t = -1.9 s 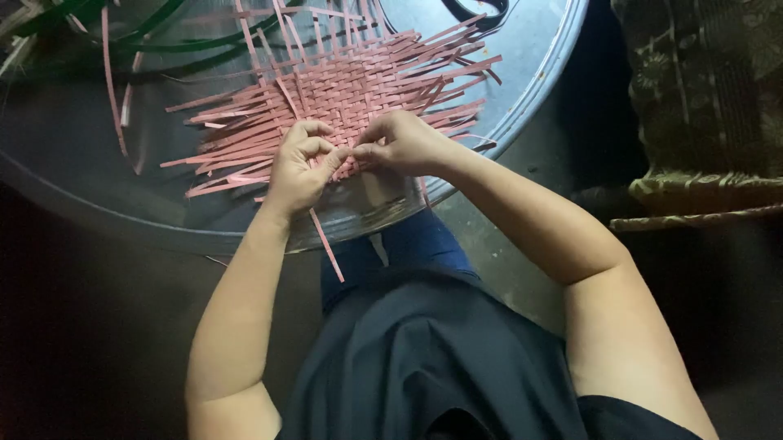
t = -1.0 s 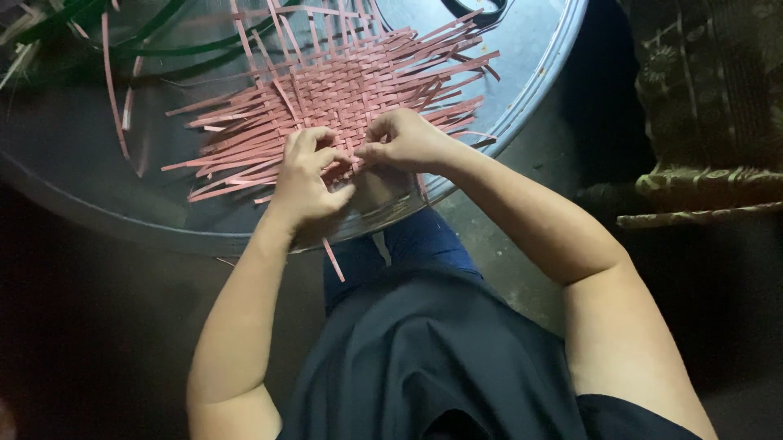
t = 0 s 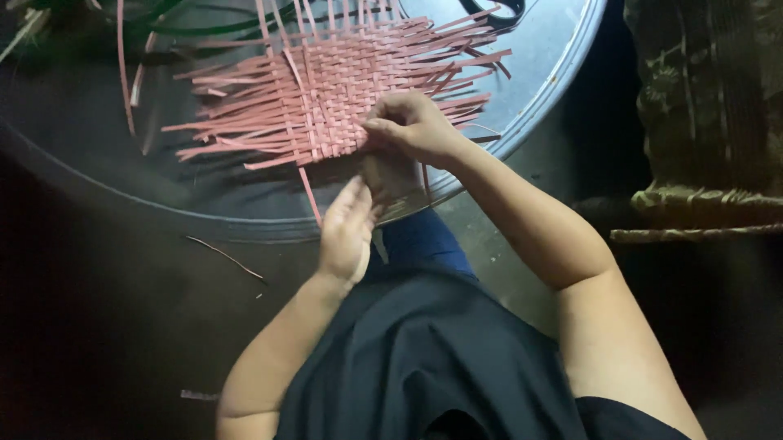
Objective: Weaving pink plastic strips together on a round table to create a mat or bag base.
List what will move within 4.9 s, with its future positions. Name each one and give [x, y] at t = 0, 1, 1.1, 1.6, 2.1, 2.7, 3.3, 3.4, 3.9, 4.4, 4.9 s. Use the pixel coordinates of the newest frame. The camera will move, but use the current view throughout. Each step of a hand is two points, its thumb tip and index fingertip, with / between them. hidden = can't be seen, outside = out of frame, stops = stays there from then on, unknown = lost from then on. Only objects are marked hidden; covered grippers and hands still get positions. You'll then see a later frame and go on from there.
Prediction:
pink woven plastic mat: [343, 90] [358, 113] [359, 113] [359, 115] [357, 110] [347, 106] [345, 95] [346, 98] [350, 107] [350, 125] [352, 114]
left hand: [374, 194]/[367, 172] [361, 169]/[370, 180] [358, 177]/[366, 187] [360, 168]/[372, 174] [362, 169]/[373, 170] [355, 165]/[370, 174] [351, 158]/[358, 159] [348, 156]/[358, 157] [352, 161]/[366, 163] [353, 182]/[357, 172] [360, 174]/[370, 163]
right hand: [367, 119]/[365, 127] [384, 175]/[394, 175] [381, 176]/[393, 176] [380, 172]/[392, 177] [377, 170]/[387, 170] [375, 168]/[380, 167] [377, 162]/[380, 157] [381, 164]/[385, 161] [379, 170]/[387, 171] [379, 177]/[382, 172] [379, 172]/[380, 170]

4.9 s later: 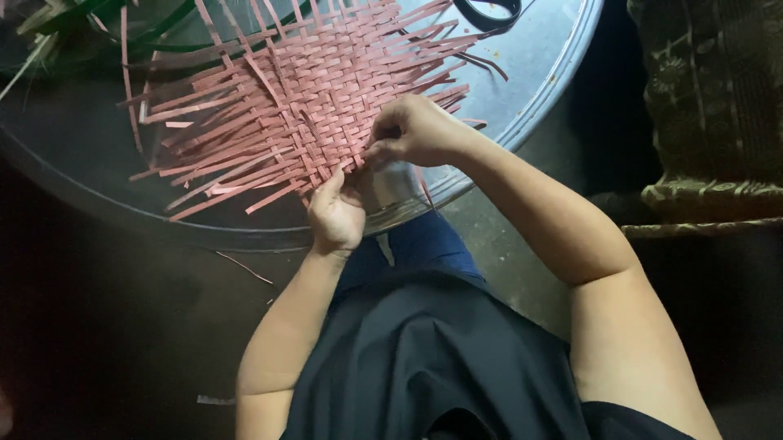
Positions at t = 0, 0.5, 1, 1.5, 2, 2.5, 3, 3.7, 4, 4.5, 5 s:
left hand: [345, 165]/[353, 151] [321, 164]/[343, 139] [361, 208]/[367, 203] [315, 158]/[312, 166] [335, 162]/[323, 170] [334, 163]/[323, 171] [335, 163]/[321, 171] [332, 166]/[320, 172] [329, 162]/[323, 168] [328, 164]/[322, 170] [296, 150]/[301, 150]
right hand: [367, 160]/[367, 157] [368, 128]/[372, 126] [400, 144]/[398, 124] [395, 139]/[391, 133] [396, 138]/[394, 138] [395, 140]/[393, 141] [410, 143]/[413, 129] [412, 146]/[405, 137] [413, 149]/[405, 139] [417, 151]/[407, 141] [403, 136]/[395, 123]

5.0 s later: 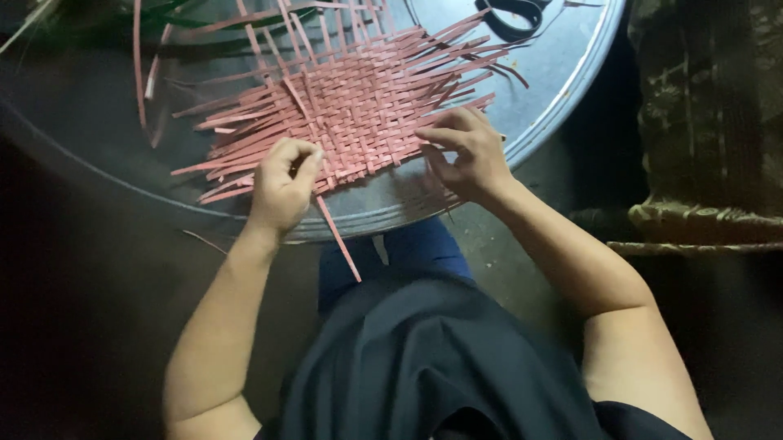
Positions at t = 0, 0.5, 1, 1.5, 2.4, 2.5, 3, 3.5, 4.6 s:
pink woven plastic mat: [350, 114] [352, 117] [350, 116] [346, 109] [330, 76] [325, 67] [318, 67] [325, 151] [311, 164]
left hand: [317, 156]/[322, 156] [345, 203]/[370, 189] [339, 198]/[356, 173] [329, 168]/[337, 160] [321, 156]/[326, 147] [318, 149]/[326, 134] [313, 153]/[314, 134] [323, 214]/[318, 197] [307, 223]/[315, 208]
right hand: [422, 147]/[414, 134] [350, 178]/[347, 174] [349, 188]/[340, 181] [344, 177]/[351, 167] [334, 161]/[352, 154] [330, 155]/[350, 149] [321, 160]/[345, 154] [342, 200]/[346, 198] [323, 224]/[330, 213]

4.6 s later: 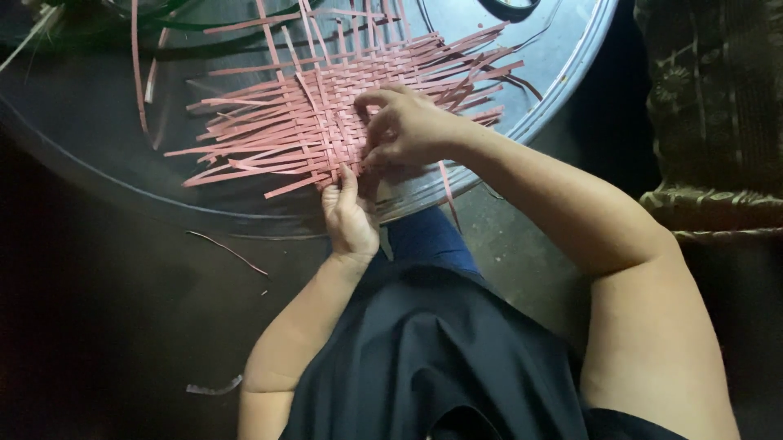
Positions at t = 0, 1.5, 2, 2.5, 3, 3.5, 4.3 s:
left hand: [344, 167]/[354, 152] [341, 217]/[342, 188] [394, 166]/[413, 143] [401, 169]/[417, 143] [408, 167]/[408, 145] [405, 163]/[408, 143] [403, 159]/[408, 147]
right hand: [362, 169]/[370, 160] [470, 135]/[474, 133] [451, 179]/[435, 177] [432, 186]/[421, 181] [432, 184]/[424, 181] [431, 185]/[428, 178] [461, 147]/[449, 140]

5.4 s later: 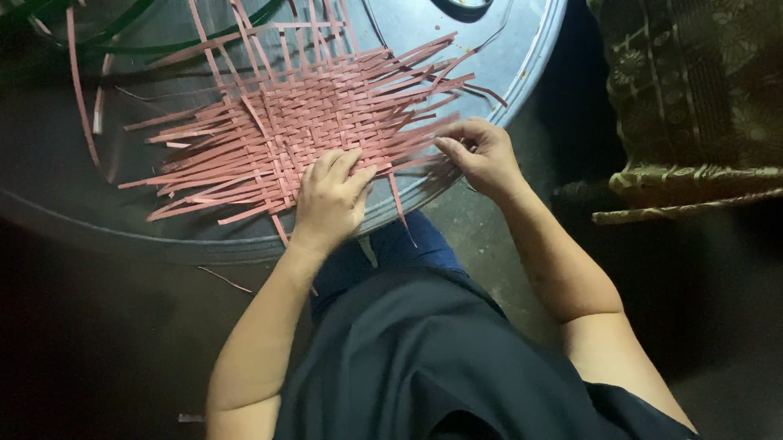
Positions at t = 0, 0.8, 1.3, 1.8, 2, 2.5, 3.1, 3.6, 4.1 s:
pink woven plastic mat: [311, 131] [311, 131] [309, 140] [280, 138] [282, 128] [290, 150] stops
left hand: [372, 186]/[373, 171] [365, 181]/[367, 167] [382, 220]/[390, 198] [351, 189]/[368, 176] [352, 166]/[362, 164] [363, 179]/[371, 175] [364, 174]/[378, 177] [361, 173]/[364, 167] [353, 180]/[358, 186]
right hand: [440, 140]/[437, 132] [435, 150]/[432, 140] [443, 130]/[441, 133] [451, 127]/[453, 136] [451, 124]/[454, 128] [428, 157]/[433, 154] [425, 149]/[422, 153] [426, 156]/[430, 152] [423, 173]/[422, 179]

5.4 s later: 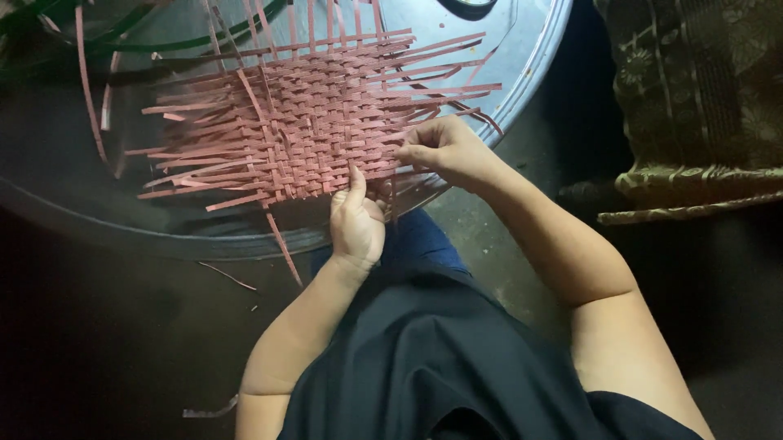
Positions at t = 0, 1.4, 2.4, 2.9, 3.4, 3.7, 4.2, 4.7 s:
pink woven plastic mat: [316, 125] [335, 110] [341, 121] [346, 113] [346, 135] [347, 133] [345, 126] [341, 118]
left hand: [361, 151]/[385, 172] [370, 157]/[381, 165] [374, 170]/[391, 165] [362, 164]/[375, 155] [360, 184]/[372, 177] [363, 185]/[377, 176] [366, 180]/[383, 169] [364, 171]/[378, 169]
right hand: [394, 155]/[401, 165] [395, 154]/[400, 160] [388, 165]/[395, 165] [405, 156]/[413, 157] [399, 179]/[405, 177] [398, 176]/[406, 175] [398, 169]/[408, 171] [421, 164]/[424, 162]

